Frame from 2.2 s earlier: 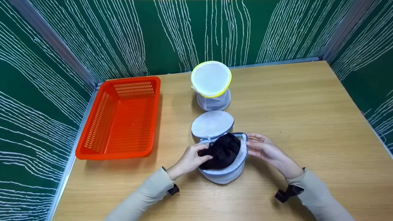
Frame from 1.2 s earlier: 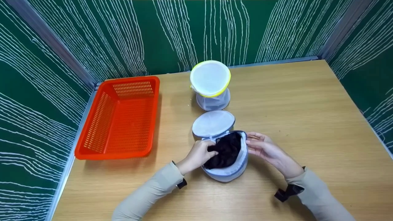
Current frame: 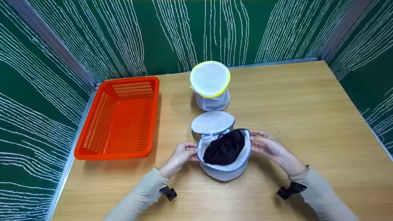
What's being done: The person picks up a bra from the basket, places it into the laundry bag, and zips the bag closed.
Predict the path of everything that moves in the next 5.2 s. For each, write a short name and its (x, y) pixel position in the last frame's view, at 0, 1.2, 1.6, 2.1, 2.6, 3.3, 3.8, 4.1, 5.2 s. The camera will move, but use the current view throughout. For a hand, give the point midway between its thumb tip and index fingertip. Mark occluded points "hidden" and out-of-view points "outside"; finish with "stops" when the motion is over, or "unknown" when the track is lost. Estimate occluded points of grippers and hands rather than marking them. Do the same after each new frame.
left hand: (207, 147) (203, 139) (203, 135) (201, 126) (203, 125) (200, 129) (200, 129) (200, 127) (206, 143)
right hand: (258, 135) (261, 134) (259, 128) (248, 119) unknown

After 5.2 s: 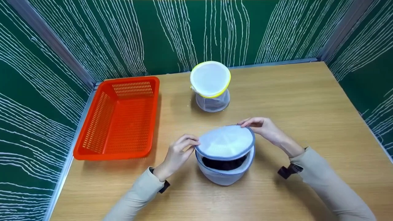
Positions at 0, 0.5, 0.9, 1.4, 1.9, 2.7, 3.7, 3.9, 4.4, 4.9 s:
white mesh laundry bag with blue trim: (225, 155) (227, 155) (226, 156) (224, 155) (226, 157) (228, 164) (229, 169) (229, 170) (228, 170) (224, 163)
left hand: (206, 143) (209, 152) (209, 149) (214, 128) (222, 135) (223, 142) (226, 145) (226, 145) (225, 145) (217, 143)
right hand: (251, 126) (254, 131) (254, 128) (251, 131) (250, 135) (249, 137) (232, 133) (233, 134) (237, 137) (244, 132)

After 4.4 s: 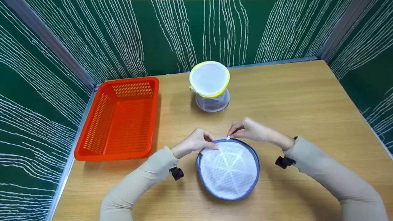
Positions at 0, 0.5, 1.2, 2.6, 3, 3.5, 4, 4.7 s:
white mesh laundry bag with blue trim: (228, 169) (224, 163) (218, 163) (221, 163) (221, 166) (219, 158) (218, 155) (216, 153)
left hand: (225, 145) (217, 143) (207, 146) (228, 135) (224, 139) (214, 135) (207, 134) (203, 138)
right hand: (237, 136) (244, 132) (249, 133) (248, 134) (246, 134) (248, 132) stops

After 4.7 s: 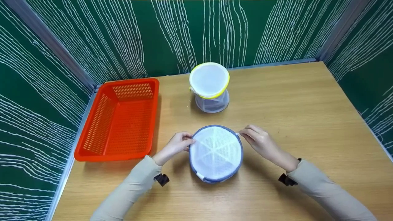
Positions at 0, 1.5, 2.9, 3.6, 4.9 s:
white mesh laundry bag with blue trim: (216, 154) (217, 157) (214, 148) (214, 146) (216, 149)
left hand: (203, 139) (229, 130) (203, 131) (203, 129) (225, 125)

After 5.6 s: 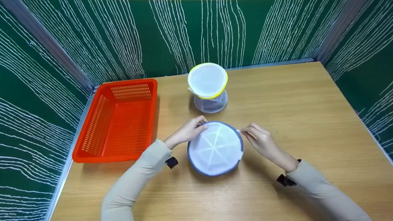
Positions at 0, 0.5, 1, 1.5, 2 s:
white mesh laundry bag with blue trim: (216, 149) (212, 143) (214, 141) (213, 140) (213, 134)
left hand: (215, 124) (204, 123) (201, 126) (197, 135) (197, 127)

